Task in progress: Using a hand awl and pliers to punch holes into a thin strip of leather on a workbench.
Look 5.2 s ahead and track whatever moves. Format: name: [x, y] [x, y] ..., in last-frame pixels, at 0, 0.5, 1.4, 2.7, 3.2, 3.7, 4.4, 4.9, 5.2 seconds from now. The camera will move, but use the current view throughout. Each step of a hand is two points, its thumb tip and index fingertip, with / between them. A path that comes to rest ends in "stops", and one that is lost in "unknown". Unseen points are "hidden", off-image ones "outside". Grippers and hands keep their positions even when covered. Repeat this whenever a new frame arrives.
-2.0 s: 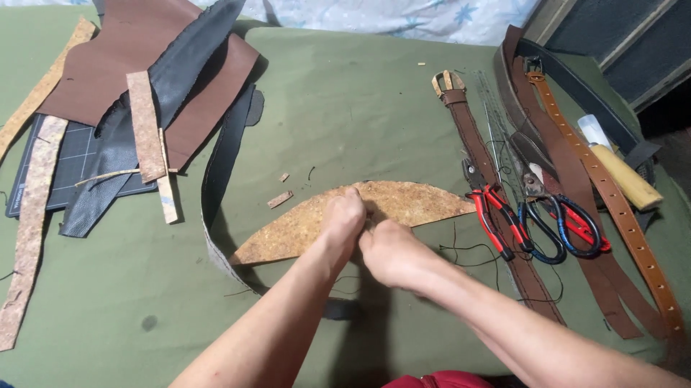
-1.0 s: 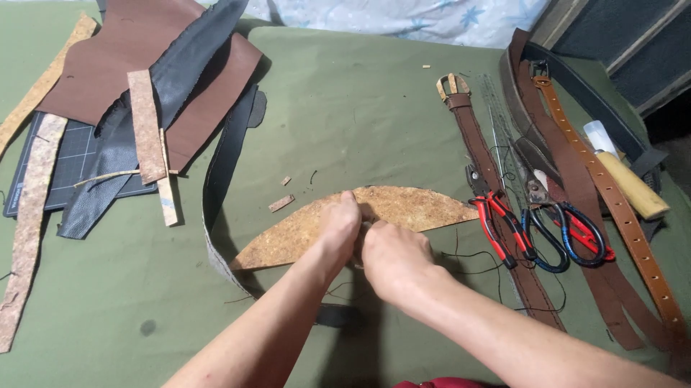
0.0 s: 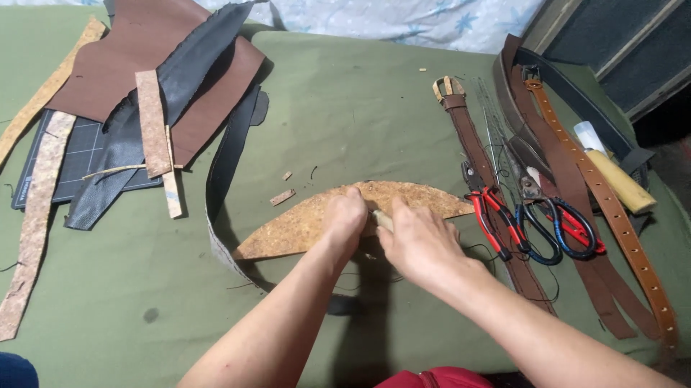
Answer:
wooden-handled awl: [381, 219] [385, 218] [410, 160] [393, 180] [395, 202] [387, 216] [390, 225] [381, 221] [380, 222]
thin tan leather strip: hidden [370, 225] [368, 202] [349, 211] [364, 240] hidden hidden [363, 271] [364, 271]
left hand: [359, 195]/[377, 218] [354, 188]/[376, 205] [364, 110]/[388, 97] [358, 123]/[374, 125] [365, 168]/[385, 168] [365, 181]/[381, 183] [362, 188]/[378, 188] [372, 190]/[377, 198] [372, 192]/[378, 201]
right hand: [380, 231]/[393, 223] [384, 210]/[380, 229] [408, 168]/[408, 171] [395, 183]/[387, 200] [399, 196]/[389, 213] [384, 219]/[389, 236] [387, 215]/[375, 237] [381, 223]/[378, 248] [384, 225]/[380, 243]

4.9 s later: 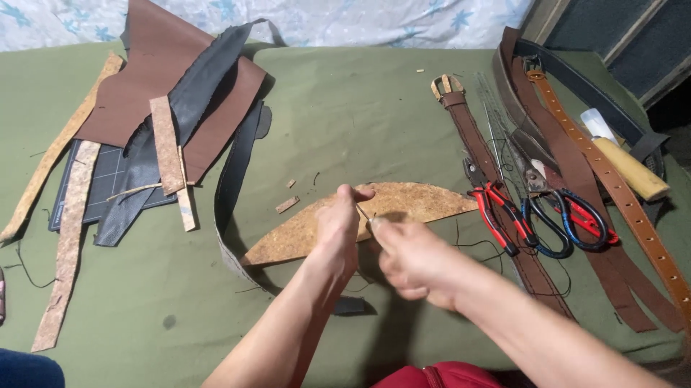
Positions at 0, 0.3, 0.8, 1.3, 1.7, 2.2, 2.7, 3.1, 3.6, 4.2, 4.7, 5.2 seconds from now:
wooden-handled awl: [376, 222] [375, 223] [375, 228] [377, 223] [379, 175] [384, 180] [387, 184] [383, 183] [386, 204] [398, 219] [394, 222] [401, 219]
thin tan leather strip: [361, 272] [362, 271] [364, 271] [367, 270] [334, 204] [328, 209] [313, 203] [324, 207] hidden hidden hidden hidden
left hand: [365, 193]/[372, 200] [365, 195]/[374, 203] [368, 197]/[384, 200] [369, 189]/[382, 196] [329, 127]/[363, 122] [331, 133]/[354, 125] [331, 130]/[349, 124] [332, 123]/[341, 122] [363, 166]/[374, 168] [386, 182]/[394, 187] [380, 188]/[394, 193] [379, 189]/[392, 192]
right hand: [376, 224]/[375, 249] [378, 225]/[377, 244] [378, 225]/[384, 255] [380, 220]/[384, 249] [384, 173]/[368, 203] [391, 168]/[373, 209] [392, 174]/[366, 206] [369, 197]/[375, 198] [388, 191]/[397, 213] [392, 218]/[386, 245] [393, 213]/[386, 234] [406, 212]/[402, 228]

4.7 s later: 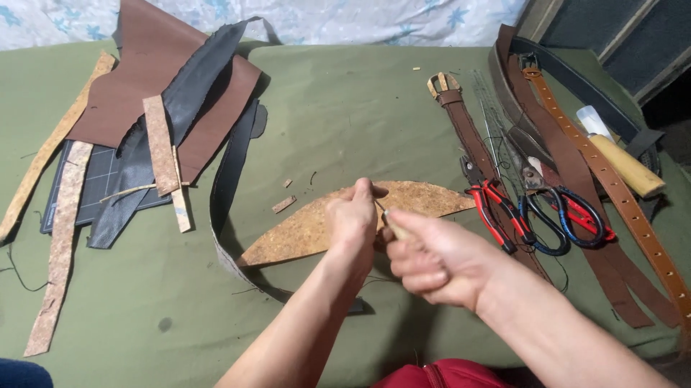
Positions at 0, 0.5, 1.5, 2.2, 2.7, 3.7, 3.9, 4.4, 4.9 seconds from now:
wooden-handled awl: [392, 222] [398, 219] [393, 195] [397, 193] [398, 197] [390, 211] [387, 229] stops
thin tan leather strip: hidden hidden [318, 224] [371, 157] [371, 145] [353, 154] [355, 173] [356, 142] [353, 149]
left hand: [377, 188]/[391, 193] [376, 189]/[389, 192] [339, 163]/[345, 158] [339, 153]/[343, 148] [342, 161]/[340, 151] [350, 183]/[345, 191] [347, 201]/[344, 207] [346, 189]/[343, 203] [351, 190]/[355, 205]
right hand: [391, 213]/[384, 234] [403, 212]/[400, 228] [388, 199]/[388, 207] [386, 205]/[397, 186] [387, 212]/[395, 194] [383, 219]/[379, 207] [382, 242]/[380, 237] [391, 223]/[374, 242] [386, 223]/[373, 244]

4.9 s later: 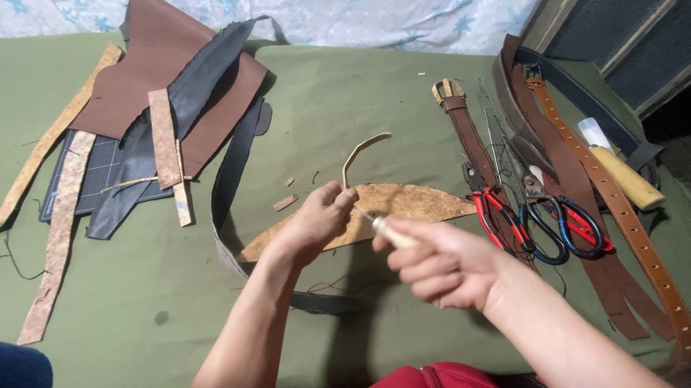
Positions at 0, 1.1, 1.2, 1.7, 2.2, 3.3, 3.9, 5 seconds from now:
wooden-handled awl: [390, 232] [391, 204] [390, 200] [377, 218] [385, 225] [398, 215] [391, 206] [410, 161]
thin tan leather strip: [357, 150] [339, 88] [339, 91] [357, 120] [362, 143] [368, 110] [363, 107] [364, 160]
left hand: [354, 191]/[357, 205] [335, 139]/[340, 163] [314, 120]/[344, 151] [346, 163]/[358, 175] [352, 178]/[363, 189] [353, 164]/[355, 174] [352, 154]/[351, 166] [362, 170]/[358, 155]
right hand: [389, 224]/[376, 245] [397, 193]/[379, 220] [398, 191]/[382, 216] [374, 211]/[370, 245] [382, 216]/[374, 245] [410, 206]/[403, 232] [401, 207]/[392, 234] [376, 176]/[390, 194]

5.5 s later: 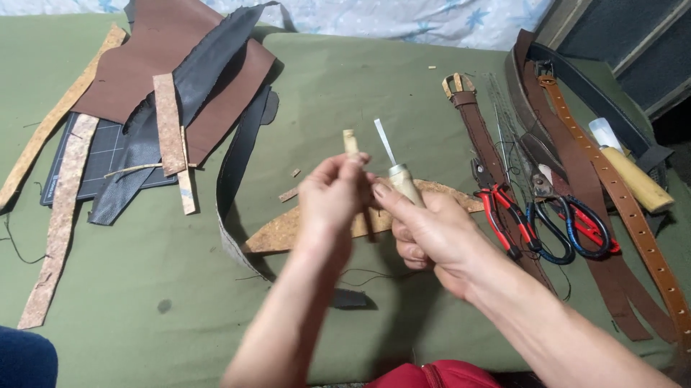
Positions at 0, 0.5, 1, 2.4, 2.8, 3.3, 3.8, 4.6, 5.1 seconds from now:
wooden-handled awl: [402, 179] [436, 197] [413, 194] [377, 179] [357, 186] [363, 153] [376, 158] [369, 156] [381, 159]
thin tan leather strip: [355, 162] [375, 196] [370, 202] stops
red-handled pliers: [501, 205] [501, 205] [501, 205] [501, 205] [494, 199] [487, 193] [496, 191] [473, 49] [541, 9]
left hand: [364, 160]/[370, 162] [366, 200]/[367, 193] [363, 209]/[365, 201] [371, 210]/[364, 192] [374, 184]/[362, 181] [376, 168]/[366, 167] [387, 170]/[373, 179] [382, 168]/[366, 181] [391, 171]/[373, 185]
right hand: [378, 184]/[389, 207] [440, 203]/[434, 191] [414, 202]/[408, 194] [372, 175]/[388, 177] [332, 139]/[369, 148] [479, 210]/[511, 191] [488, 211]/[527, 204] [453, 78]/[470, 67] [460, 27]/[459, 21]

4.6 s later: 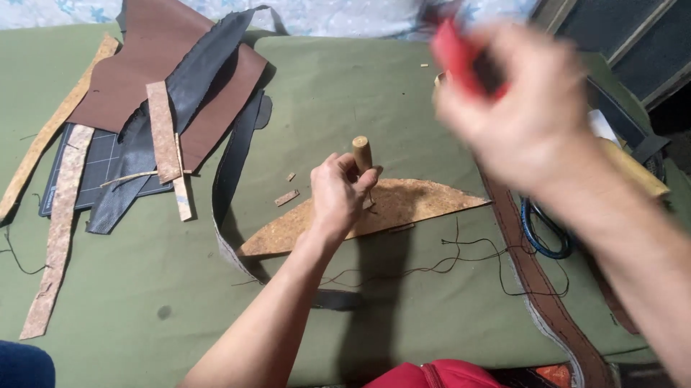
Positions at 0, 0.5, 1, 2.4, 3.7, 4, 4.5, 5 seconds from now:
wooden-handled awl: [363, 157] [375, 160] [374, 161] [361, 167] [389, 209] [387, 208] [391, 194] [388, 205]
thin tan leather strip: [367, 204] [367, 204] [367, 204] [367, 204] [306, 206] stops
red-handled pliers: [456, 52] [520, 10] hidden [471, 194] [475, 200] stops
left hand: [376, 170]/[360, 183] [385, 172]/[367, 187] [384, 174]/[369, 189] [375, 183]/[368, 185] [374, 209]/[370, 208] [370, 210]/[368, 206] [371, 207]/[373, 204] [365, 193]/[367, 189]
right hand: [439, 79]/[457, 67] [443, 29]/[442, 22] unknown

